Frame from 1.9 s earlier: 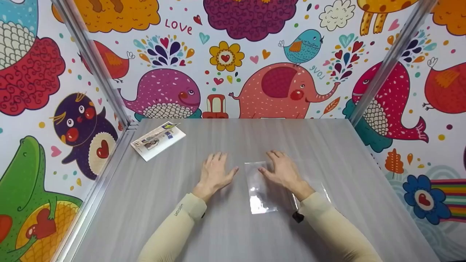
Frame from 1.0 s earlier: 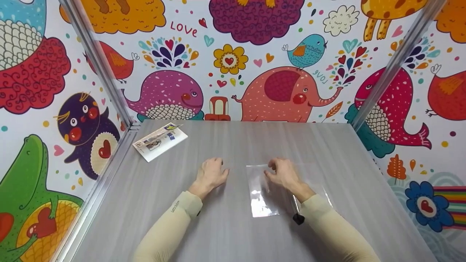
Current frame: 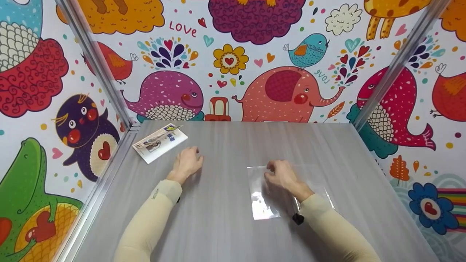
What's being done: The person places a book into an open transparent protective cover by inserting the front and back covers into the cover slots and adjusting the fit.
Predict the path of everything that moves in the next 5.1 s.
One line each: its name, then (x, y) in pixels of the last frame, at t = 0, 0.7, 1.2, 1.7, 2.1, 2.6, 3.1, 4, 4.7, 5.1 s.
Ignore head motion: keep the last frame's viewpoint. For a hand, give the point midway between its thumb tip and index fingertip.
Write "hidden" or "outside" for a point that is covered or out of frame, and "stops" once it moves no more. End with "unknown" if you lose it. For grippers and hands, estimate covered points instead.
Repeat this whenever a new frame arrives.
illustrated paperback book: (160, 143) (160, 143) (162, 139) (163, 140) (160, 140) (160, 141) (162, 145) (165, 149) stops
left hand: (200, 158) (176, 138) (155, 134) (153, 145) (157, 154) (156, 158) (160, 162) (158, 159) (159, 162) (156, 165)

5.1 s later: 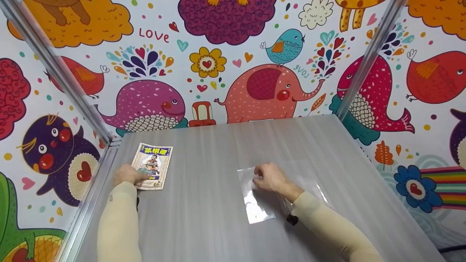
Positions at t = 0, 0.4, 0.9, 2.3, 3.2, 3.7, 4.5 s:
illustrated paperback book: (151, 166) (151, 167) (148, 161) (185, 159) (212, 161) (222, 163) (238, 161)
left hand: (142, 180) (141, 180) (144, 172) (181, 170) (207, 172) (218, 172) (232, 171)
right hand: (255, 181) (255, 182) (254, 180) (246, 169) (234, 165) (233, 165) (246, 164)

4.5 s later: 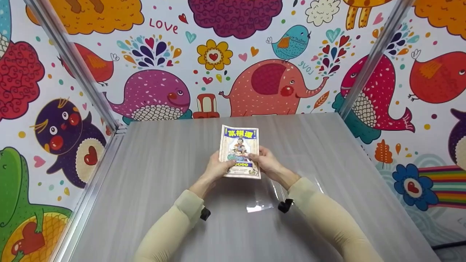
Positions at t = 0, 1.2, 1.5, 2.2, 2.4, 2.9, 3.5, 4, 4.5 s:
illustrated paperback book: (240, 151) (266, 153) (272, 154) (285, 161) (287, 162) (293, 169) (295, 174) (294, 177) (294, 178)
left hand: (233, 161) (252, 164) (258, 166) (271, 175) (273, 179) (279, 187) (282, 193) stops
right hand: (247, 155) (274, 155) (279, 157) (293, 163) (295, 164) (302, 169) (305, 175) stops

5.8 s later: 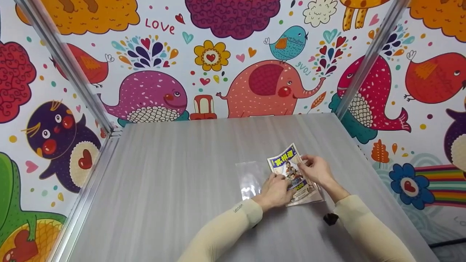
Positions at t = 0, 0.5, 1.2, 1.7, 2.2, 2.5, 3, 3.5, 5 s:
left hand: (292, 190) (295, 180) (282, 176) (259, 176) (257, 181) stops
right hand: (299, 165) (292, 162) (284, 161) (278, 164) (272, 167) (270, 170) (269, 175) (268, 176) (266, 177)

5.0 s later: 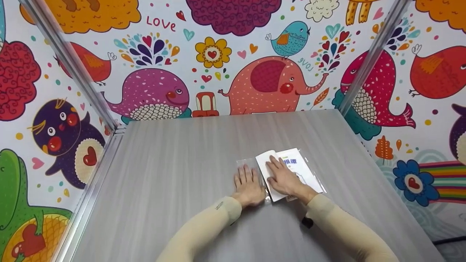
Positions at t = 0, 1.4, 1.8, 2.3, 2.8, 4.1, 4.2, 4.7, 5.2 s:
illustrated paperback book: (289, 174) (288, 175) (288, 174) (288, 175) (284, 176) (279, 178) stops
left hand: (259, 180) (260, 182) (261, 181) (260, 180) (260, 180) (262, 181) (261, 180) (263, 180) (269, 180)
right hand: (267, 174) (265, 175) (269, 170) (269, 174) (264, 176) (266, 175) (267, 175) (282, 173) (298, 172)

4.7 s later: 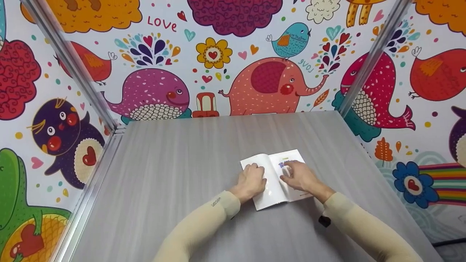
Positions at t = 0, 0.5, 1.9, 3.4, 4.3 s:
illustrated paperback book: (280, 178) (280, 179) (276, 175) (271, 175) (266, 175)
left hand: (263, 181) (269, 181) (281, 183) (284, 167) (267, 161)
right hand: (282, 174) (298, 173) (297, 179) (292, 160) (275, 162)

